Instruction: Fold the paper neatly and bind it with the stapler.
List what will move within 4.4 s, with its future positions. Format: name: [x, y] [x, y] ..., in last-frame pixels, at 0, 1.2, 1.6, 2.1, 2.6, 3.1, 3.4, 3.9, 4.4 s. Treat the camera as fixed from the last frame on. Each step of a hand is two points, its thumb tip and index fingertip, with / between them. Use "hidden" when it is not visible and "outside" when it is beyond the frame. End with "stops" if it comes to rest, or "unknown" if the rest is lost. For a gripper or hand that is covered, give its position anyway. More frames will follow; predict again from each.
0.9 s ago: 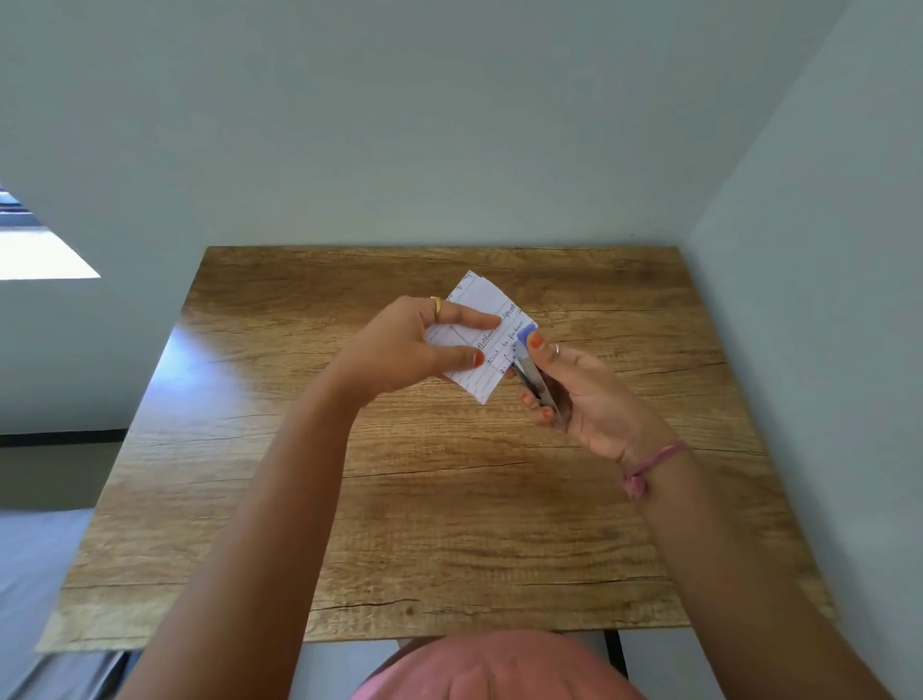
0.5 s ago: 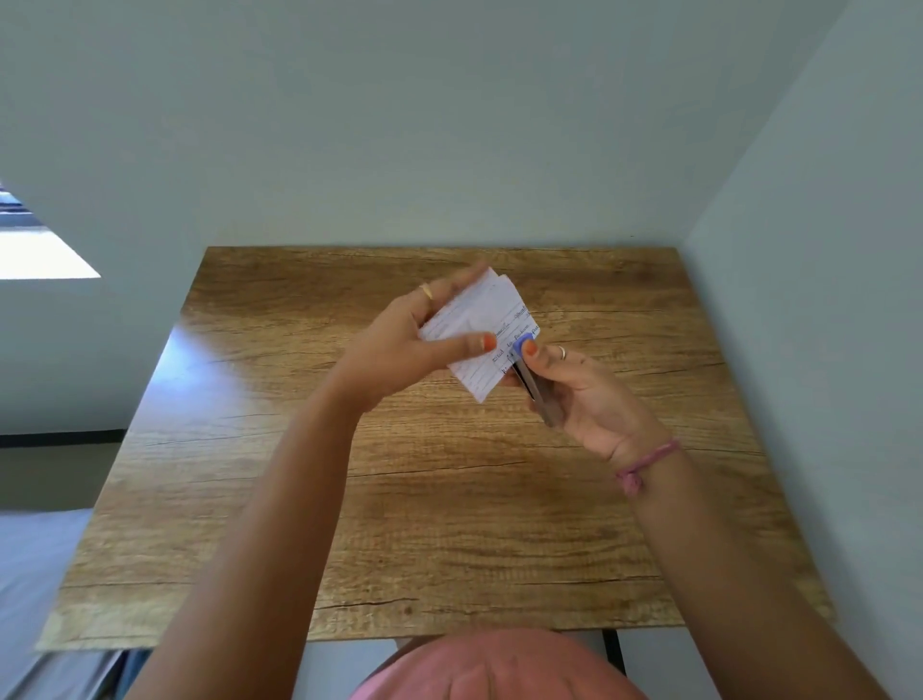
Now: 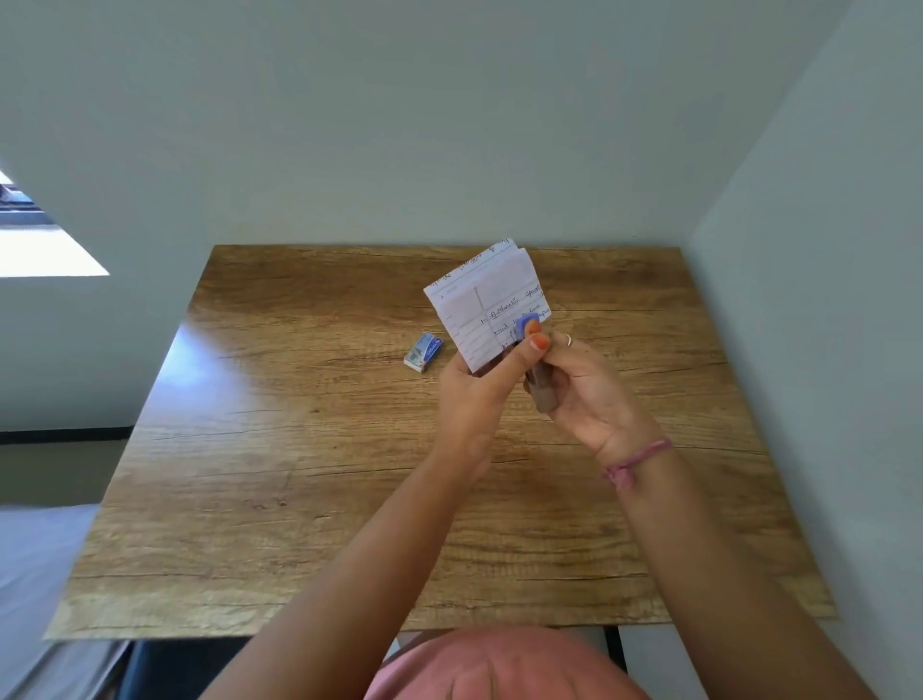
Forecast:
folded white paper with handwriting: [487, 303] [520, 301] [525, 299] [519, 304] [509, 322] [473, 307] [441, 315] [350, 326] [347, 351]
small metal stapler with blue tip: [537, 364] [547, 380] [540, 378] [536, 384] [545, 387] [541, 380] [537, 353] [499, 339] [502, 344]
left hand: [544, 341]/[529, 316] [506, 323]/[518, 312] [521, 319]/[530, 314] [540, 350]/[535, 332] [475, 321]/[485, 319] [446, 321]/[447, 317] [417, 334]/[414, 331] [329, 343]/[325, 341] [332, 367]/[320, 360]
right hand: [520, 332]/[511, 336] [536, 345]/[512, 346] [524, 341]/[511, 347] [516, 348]/[503, 350] [521, 366]/[509, 361] [520, 378]/[529, 352] [519, 354]/[530, 364] [484, 333]/[509, 341] [475, 346]/[516, 335]

